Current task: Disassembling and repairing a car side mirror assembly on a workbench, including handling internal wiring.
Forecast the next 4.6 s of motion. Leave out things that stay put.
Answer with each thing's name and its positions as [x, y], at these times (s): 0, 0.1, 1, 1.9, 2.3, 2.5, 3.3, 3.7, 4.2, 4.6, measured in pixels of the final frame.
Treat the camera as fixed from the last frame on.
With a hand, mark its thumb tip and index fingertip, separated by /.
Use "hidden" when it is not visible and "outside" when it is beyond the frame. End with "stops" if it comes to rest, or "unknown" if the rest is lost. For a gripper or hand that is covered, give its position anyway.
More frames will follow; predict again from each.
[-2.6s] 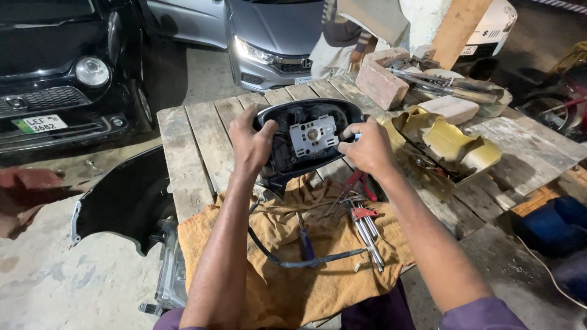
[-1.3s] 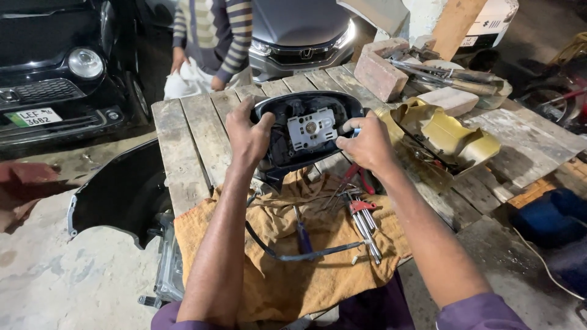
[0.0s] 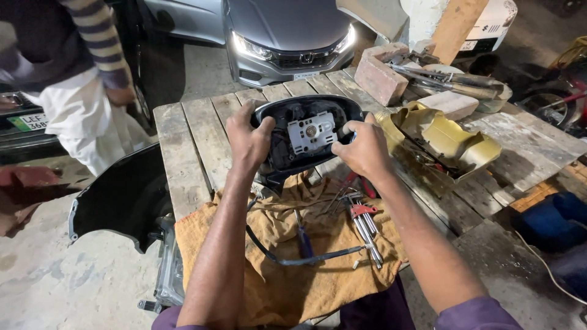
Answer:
black side mirror assembly: [305, 134] [305, 133] [304, 133] [304, 135] [303, 134] [303, 134] [296, 129] [293, 128] stops
red-handled screwdriver: [349, 180] [349, 180] [349, 180] [349, 180] [349, 180] [349, 180] [349, 180] [373, 165] [409, 143] [369, 135]
left hand: [273, 121]/[272, 104] [274, 122]/[274, 104] [273, 121]/[269, 115] [271, 121]/[272, 106] [271, 121]/[271, 107] [269, 120]/[270, 104] [261, 118]/[261, 104] [258, 118]/[257, 106] [259, 123]/[261, 109] [258, 119]/[262, 106]
right hand: [331, 149]/[338, 143] [330, 147]/[339, 140] [336, 144]/[340, 138] [333, 149]/[340, 141] [335, 147]/[339, 141] [336, 145]/[339, 141] [367, 134]/[363, 128] [367, 198]/[367, 196] [398, 154]/[400, 140] [357, 136]/[367, 126]

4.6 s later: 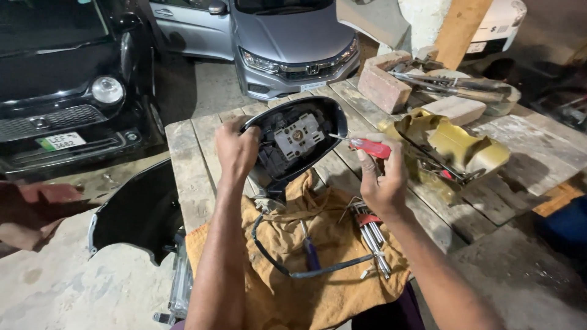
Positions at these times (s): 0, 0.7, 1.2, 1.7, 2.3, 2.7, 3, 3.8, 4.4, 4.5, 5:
black side mirror assembly: [293, 139] [294, 144] [297, 159] [276, 162] stops
red-handled screwdriver: [367, 146] [350, 87] [366, 93] [353, 147] [353, 148] [352, 148] [349, 149] [346, 142] stops
black mirror wiring cable: [293, 275] [303, 284] [316, 304] [311, 308] [308, 303] [307, 303] [305, 304] [309, 305] [311, 308] [311, 309] [306, 311]
left hand: [262, 134]/[265, 122] [270, 145]/[268, 135] [319, 140]/[330, 121] [296, 142]/[306, 120] [295, 142]/[307, 122] [286, 140]/[305, 110] [292, 141]/[306, 108] [287, 137]/[299, 114] [283, 138]/[299, 107] stops
right hand: [355, 148]/[364, 138] [344, 87]/[345, 81] [349, 91]/[356, 86] [339, 146]/[357, 140] [337, 142]/[355, 138] [336, 143]/[353, 139] [333, 144]/[351, 139] [338, 141]/[355, 116] [338, 144]/[362, 113] [336, 143]/[358, 113] [328, 139]/[352, 118]

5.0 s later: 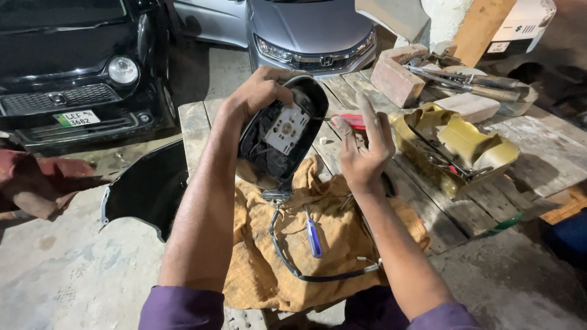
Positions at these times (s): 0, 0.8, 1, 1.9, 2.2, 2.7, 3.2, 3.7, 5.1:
red-handled screwdriver: [349, 121] [349, 120] [347, 122] [349, 118] [347, 117] [344, 116] [347, 116] [336, 115] [367, 117]
right hand: [334, 115]/[358, 94] [339, 118]/[358, 95] [340, 121]/[357, 94] [340, 119]/[357, 103] [343, 119]/[356, 98] [340, 123]/[348, 115] [343, 121]/[350, 114] [324, 116]/[337, 102] [351, 112]/[360, 105]

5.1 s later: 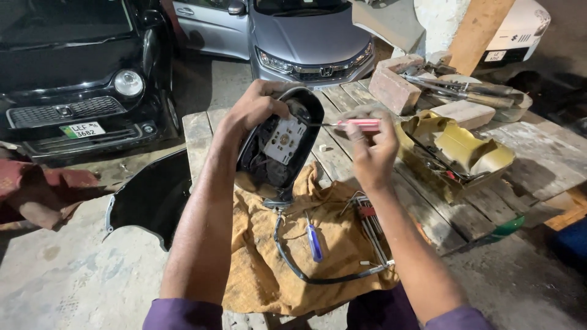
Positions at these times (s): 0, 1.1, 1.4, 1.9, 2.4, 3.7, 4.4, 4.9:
black side mirror assembly: [280, 144] [233, 183] [233, 181] [225, 170] stops
red-handled screwdriver: [358, 124] [338, 166] [335, 161] [326, 147] stops
small white plastic connector: [324, 148] [324, 148] [324, 148] hidden hidden [320, 86] [321, 81] [324, 75]
black mirror wiring cable: [307, 280] [365, 235] [331, 178] [323, 160] [296, 158] [309, 150] [302, 152] [304, 152]
left hand: [286, 121]/[302, 90] [229, 160]/[222, 148] [228, 162]/[227, 153] [321, 102]/[320, 101] [306, 98]/[308, 89] [297, 82]/[283, 68] [295, 76]/[286, 65] [296, 75]/[286, 65]
right hand: [346, 120]/[354, 113] [339, 167]/[343, 164] [328, 160]/[331, 160] [315, 136]/[315, 132] [322, 162]/[322, 159] [328, 86]/[327, 82] [323, 89]/[329, 75] [324, 81]/[327, 67]

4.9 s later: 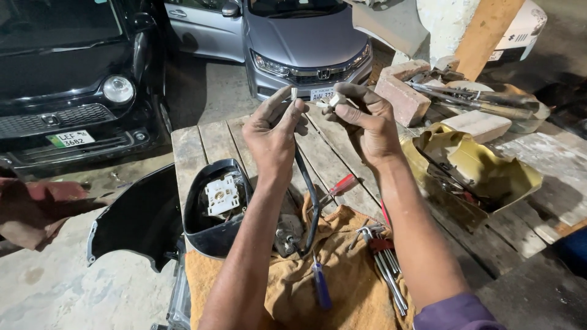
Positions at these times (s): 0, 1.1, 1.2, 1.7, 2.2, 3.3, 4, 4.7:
black mirror wiring cable: [312, 191] [321, 194] [322, 194] [329, 195] [330, 197] [327, 196] [319, 193] [307, 199]
left hand: [302, 101]/[289, 87] [316, 113]/[317, 101] [329, 115]/[319, 99] [321, 110]/[316, 107] [324, 110]/[319, 111] [312, 112]/[313, 111] [309, 105]/[303, 90] [310, 107]/[316, 99]
right hand: [335, 106]/[338, 89] [342, 103]/[345, 90] [343, 102]/[347, 90] [345, 104]/[346, 92] [342, 106]/[343, 94] [324, 107]/[329, 95] [332, 95]/[334, 86] [326, 99]/[328, 88]

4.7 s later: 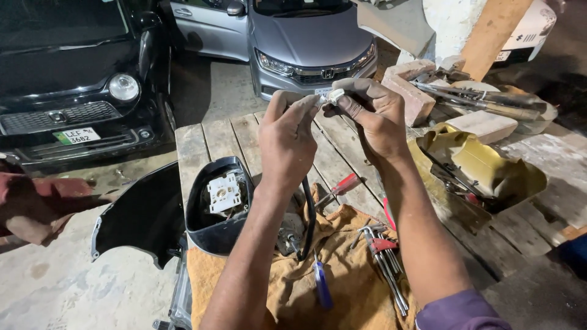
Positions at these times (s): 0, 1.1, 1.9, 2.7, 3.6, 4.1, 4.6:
small white plastic connector: [336, 95] [332, 103] [337, 99] [330, 107] [329, 108] [330, 110] [328, 103]
left hand: [313, 105]/[320, 96] [304, 108]/[307, 109] [318, 112]/[321, 110] [315, 116]/[320, 118] [309, 118]/[315, 120] [314, 118]/[318, 122] [322, 111]/[319, 114]
right hand: [330, 97]/[332, 85] [335, 98]/[335, 90] [336, 98]/[334, 88] [331, 103]/[328, 94] [329, 109]/[329, 97] [331, 107]/[328, 97] [327, 102]/[326, 93]

